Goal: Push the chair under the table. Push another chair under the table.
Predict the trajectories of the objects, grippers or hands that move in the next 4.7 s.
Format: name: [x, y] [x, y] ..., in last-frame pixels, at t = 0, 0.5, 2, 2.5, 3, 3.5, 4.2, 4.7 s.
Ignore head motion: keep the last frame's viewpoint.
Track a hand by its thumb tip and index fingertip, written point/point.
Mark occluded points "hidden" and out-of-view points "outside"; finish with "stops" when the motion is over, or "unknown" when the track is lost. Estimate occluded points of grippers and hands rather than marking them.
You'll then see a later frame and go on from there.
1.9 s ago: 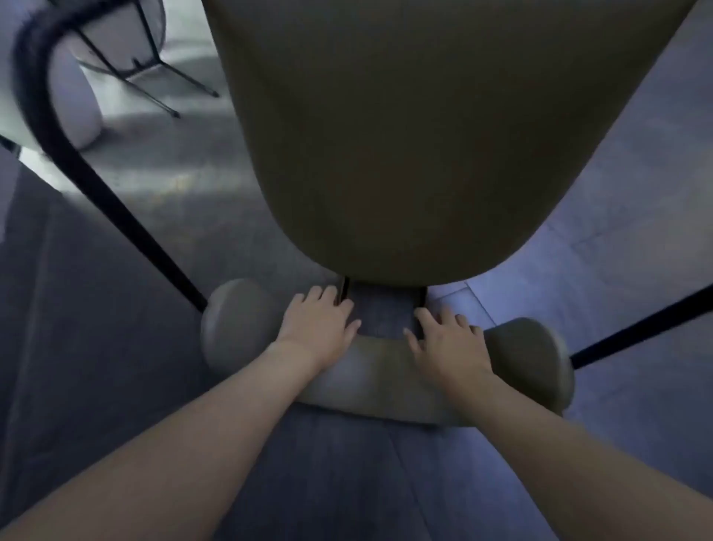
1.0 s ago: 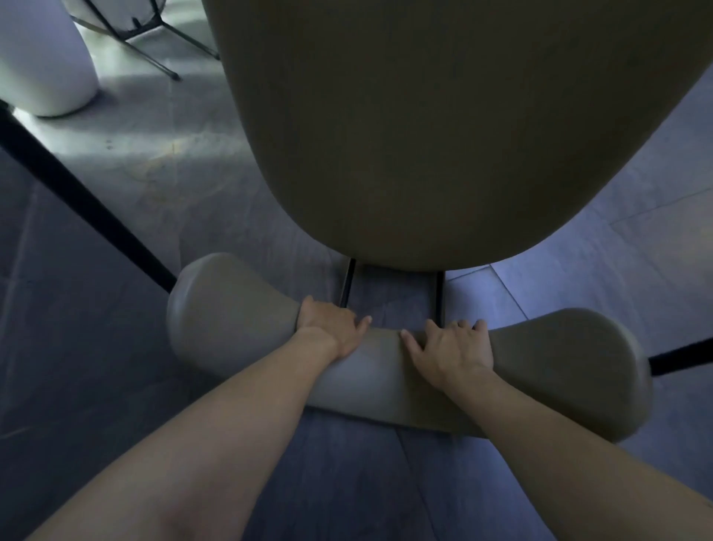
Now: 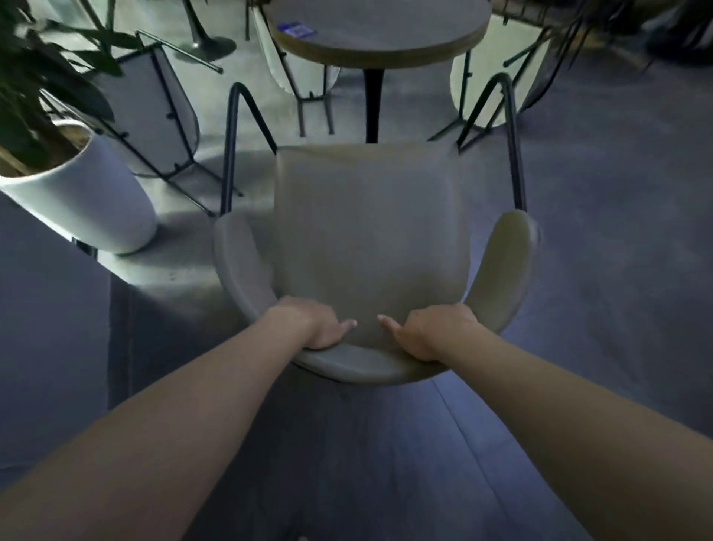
beige padded chair with black frame: [373, 251] [369, 201] [375, 195] stops
left hand: [358, 317]/[327, 314] [350, 194]/[337, 213] [394, 73]/[383, 94] outside outside outside outside outside
right hand: [382, 313]/[413, 325] [392, 210]/[366, 183] [432, 38]/[438, 61] outside outside outside outside outside

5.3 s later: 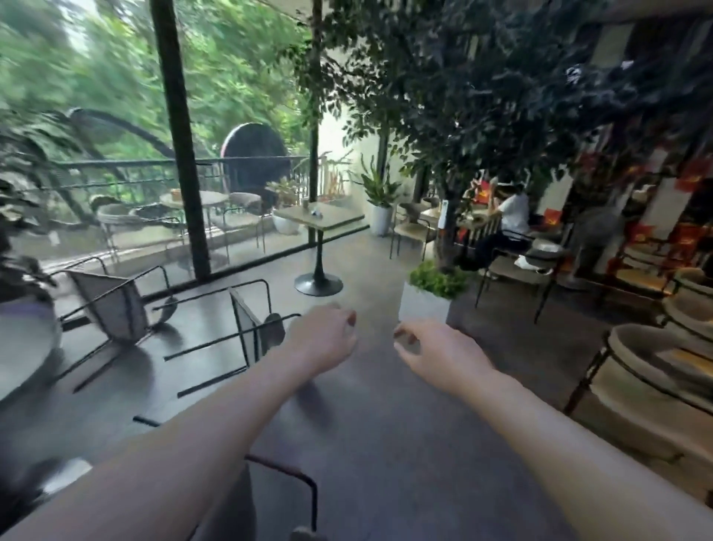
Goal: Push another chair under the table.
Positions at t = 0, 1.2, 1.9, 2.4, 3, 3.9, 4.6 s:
beige padded chair with black frame: [239, 502] [239, 502] [239, 502] outside outside [118, 528] [85, 520]
left hand: [357, 324]/[354, 322] [226, 529]/outside outside outside outside [175, 536]/outside [86, 500]/[84, 533]
right hand: [393, 340]/[394, 333] [232, 508]/[228, 501] outside outside outside [188, 517]/[205, 509] [106, 484]/[134, 481]

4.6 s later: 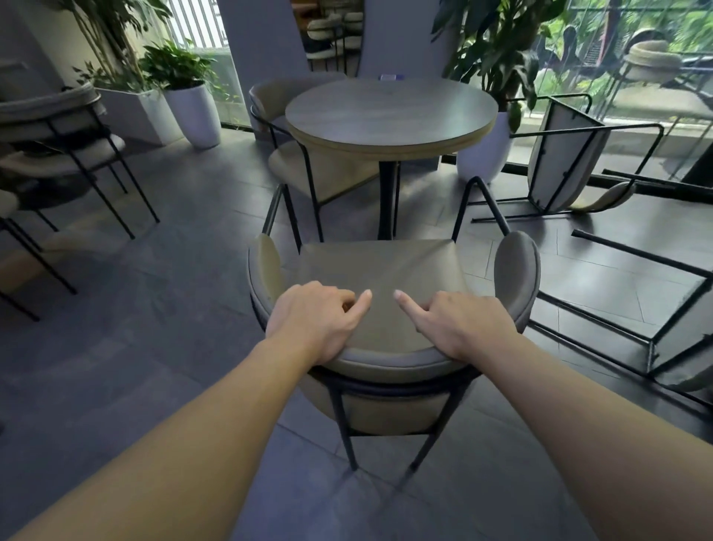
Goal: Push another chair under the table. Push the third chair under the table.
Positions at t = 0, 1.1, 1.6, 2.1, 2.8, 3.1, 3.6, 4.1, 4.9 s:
beige padded chair with black frame: [384, 312] [388, 258] [472, 253] stops
left hand: [368, 288]/[343, 320] [360, 227]/[341, 257] [410, 128]/[396, 144] outside outside outside outside outside outside
right hand: [396, 294]/[426, 324] [385, 237]/[410, 273] [429, 125]/[435, 147] outside unknown

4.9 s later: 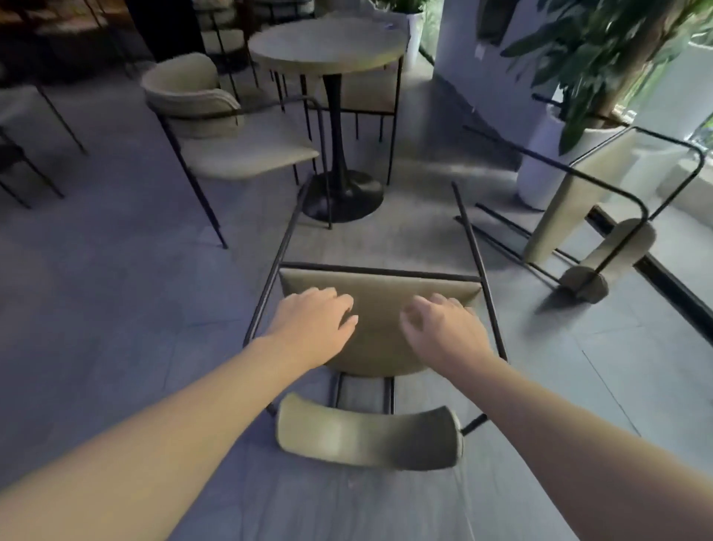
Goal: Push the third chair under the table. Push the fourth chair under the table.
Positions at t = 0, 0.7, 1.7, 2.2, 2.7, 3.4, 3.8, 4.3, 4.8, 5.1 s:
beige padded chair with black frame: [373, 346] [373, 346] [377, 348] [387, 244] [375, 171] [377, 136] [390, 119] stops
left hand: [356, 309]/[344, 310] [355, 402]/[349, 399] [355, 411]/[340, 418] [376, 309]/[348, 309] [355, 167]/[359, 170] [376, 129]/[364, 157] [384, 107]/[370, 121] outside outside outside
right hand: [403, 312]/[412, 315] [374, 406]/[380, 405] [378, 419]/[391, 424] [398, 301]/[422, 301] [397, 174]/[394, 179] [395, 128]/[403, 150] [392, 114]/[397, 125] outside outside outside

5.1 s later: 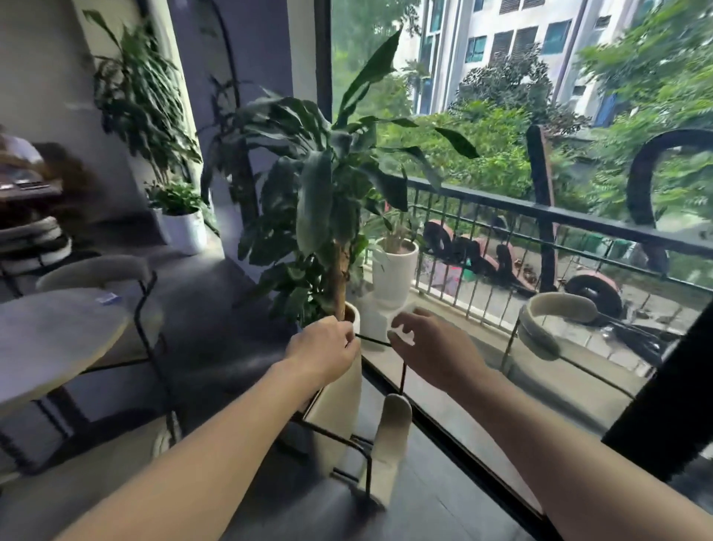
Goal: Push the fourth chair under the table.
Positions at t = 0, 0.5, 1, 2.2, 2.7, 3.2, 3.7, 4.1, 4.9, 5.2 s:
beige padded chair with black frame: [351, 424] [351, 424] [351, 424] [334, 429] [334, 426] [317, 382] [291, 360] [268, 347] [260, 343] [264, 343]
left hand: [359, 334]/[352, 340] [347, 274]/[341, 283] [342, 292]/[340, 303] [366, 463]/[359, 472] [367, 464]/[363, 479] [348, 416]/[332, 438] [303, 376]/[293, 397] [263, 347]/[258, 358] [249, 349]/[233, 369] [257, 342]/[244, 359]
right hand: [388, 333]/[390, 328] [368, 273]/[370, 277] [351, 285]/[348, 287] [372, 445]/[370, 443] [375, 448]/[379, 445] [359, 398]/[363, 393] [317, 360]/[325, 360] [278, 336]/[270, 340] [263, 329]/[270, 336] [269, 324]/[278, 329]

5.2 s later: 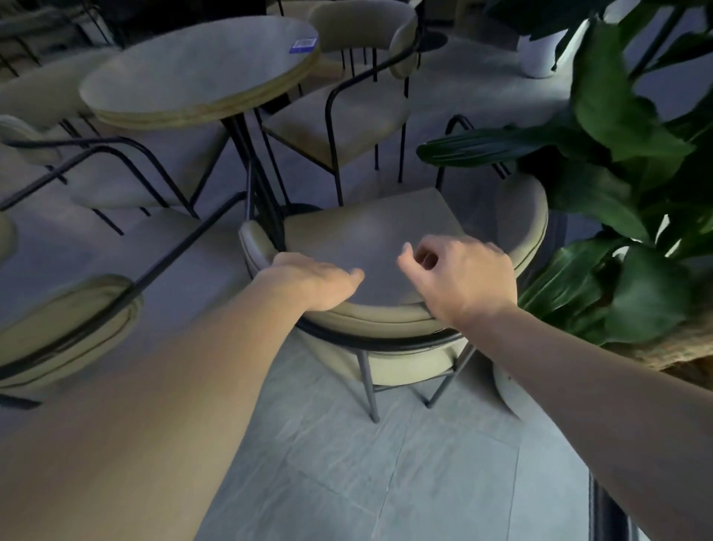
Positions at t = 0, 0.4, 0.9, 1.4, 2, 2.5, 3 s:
beige padded chair with black frame: [384, 273] [413, 260] [412, 264] [423, 271] [427, 248] [375, 224] [369, 227]
left hand: [358, 263]/[331, 272] [425, 265]/[400, 293] [398, 264]/[364, 290] [431, 265]/[402, 300] [410, 240]/[411, 250] [374, 215]/[367, 234] [383, 188]/[363, 220]
right hand: [408, 245]/[427, 273] [473, 231]/[484, 255] [428, 248]/[445, 269] [490, 223]/[494, 241] [476, 203]/[480, 220] [416, 186]/[426, 200] [412, 183]/[423, 199]

